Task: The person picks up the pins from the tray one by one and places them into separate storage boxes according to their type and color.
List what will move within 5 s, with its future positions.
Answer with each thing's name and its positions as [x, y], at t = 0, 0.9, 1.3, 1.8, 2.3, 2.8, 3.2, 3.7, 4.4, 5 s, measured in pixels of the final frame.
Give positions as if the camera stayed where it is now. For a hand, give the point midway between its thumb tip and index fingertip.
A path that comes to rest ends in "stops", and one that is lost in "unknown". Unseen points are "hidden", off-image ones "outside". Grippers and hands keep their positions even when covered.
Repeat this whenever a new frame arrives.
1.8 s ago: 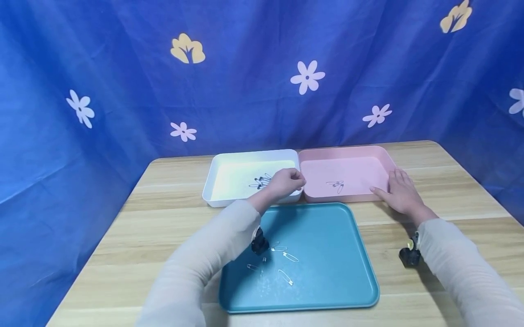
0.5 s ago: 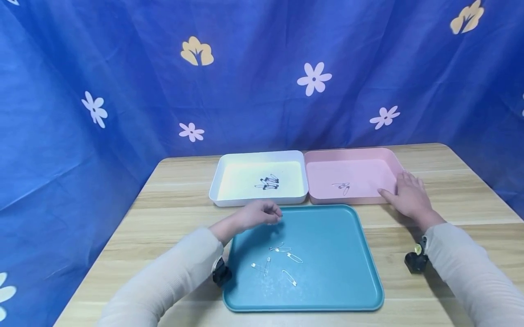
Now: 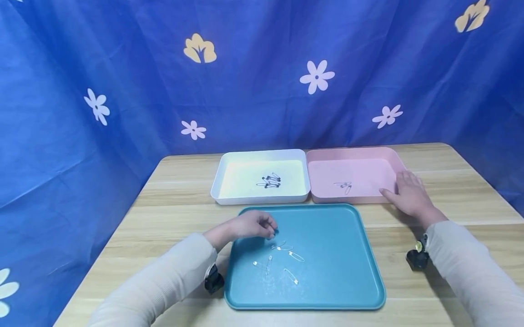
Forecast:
silver safety pin: [280, 243] [280, 244] [281, 246] [279, 225] [306, 203] [325, 182] [336, 177] [344, 182] stops
left hand: [261, 235] [260, 247] [258, 247] [261, 229] [288, 204] [309, 185] [320, 178] [329, 180] [326, 180] [321, 177]

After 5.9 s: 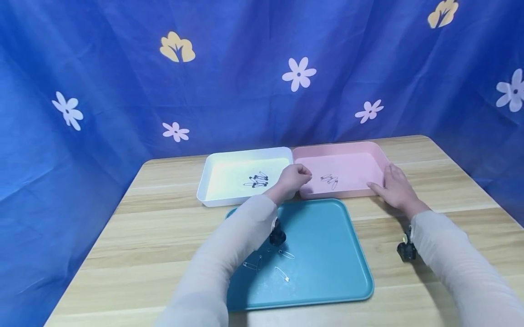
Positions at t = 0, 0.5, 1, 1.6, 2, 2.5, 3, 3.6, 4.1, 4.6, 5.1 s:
silver safety pin: [275, 250] [275, 250] [275, 250] [275, 250] [275, 250] [275, 250] [277, 251] [278, 229] [298, 205] [315, 183] [327, 175]
left hand: [297, 177] [284, 183] [270, 200] [260, 231] [257, 244] [256, 251] [255, 252] [260, 230] [280, 206] [299, 184] [309, 175]

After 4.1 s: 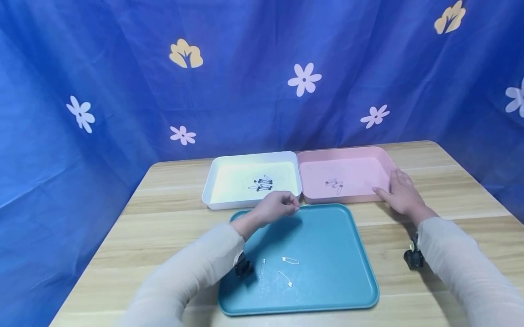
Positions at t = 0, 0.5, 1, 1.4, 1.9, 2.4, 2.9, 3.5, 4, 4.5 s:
silver safety pin: [302, 208] [320, 187] [332, 179] stops
left hand: [285, 209] [303, 188] [313, 179] [315, 177] [313, 178] [311, 176] [311, 174] [304, 183] [292, 201] [281, 226]

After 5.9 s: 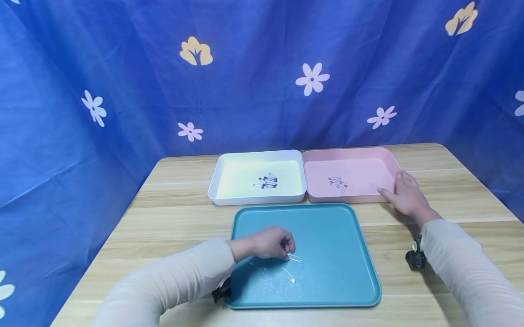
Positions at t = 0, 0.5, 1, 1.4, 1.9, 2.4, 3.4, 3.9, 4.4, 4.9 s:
silver safety pin: [294, 258] [294, 259] [295, 242] [309, 218] [325, 194] [338, 183] [347, 180] [349, 182] stops
left hand: [276, 257] [275, 258] [278, 240] [292, 218] [309, 195] [322, 182] [330, 181] [330, 181] [327, 178] [322, 178]

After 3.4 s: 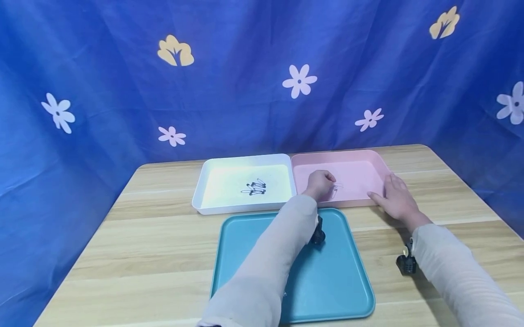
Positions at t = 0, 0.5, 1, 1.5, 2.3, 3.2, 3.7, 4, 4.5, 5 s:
left hand: [320, 185] [320, 185] [317, 182] [312, 183] [291, 200] [265, 242] [265, 272] [264, 281] [263, 289] [263, 292]

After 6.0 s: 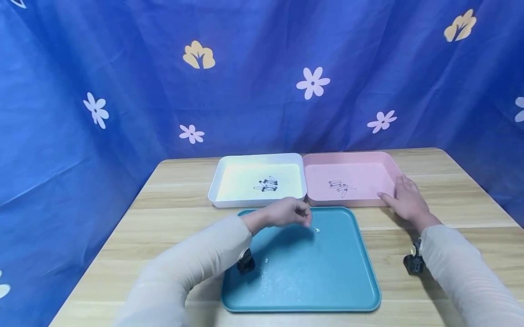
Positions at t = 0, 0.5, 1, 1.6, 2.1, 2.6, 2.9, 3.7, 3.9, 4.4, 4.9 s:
silver safety pin: [314, 228] [333, 193] [341, 183] stops
left hand: [296, 226] [316, 192] [324, 180] [324, 180] [323, 179] [324, 175] [321, 175] [297, 193] [289, 198] [265, 220] [245, 249]

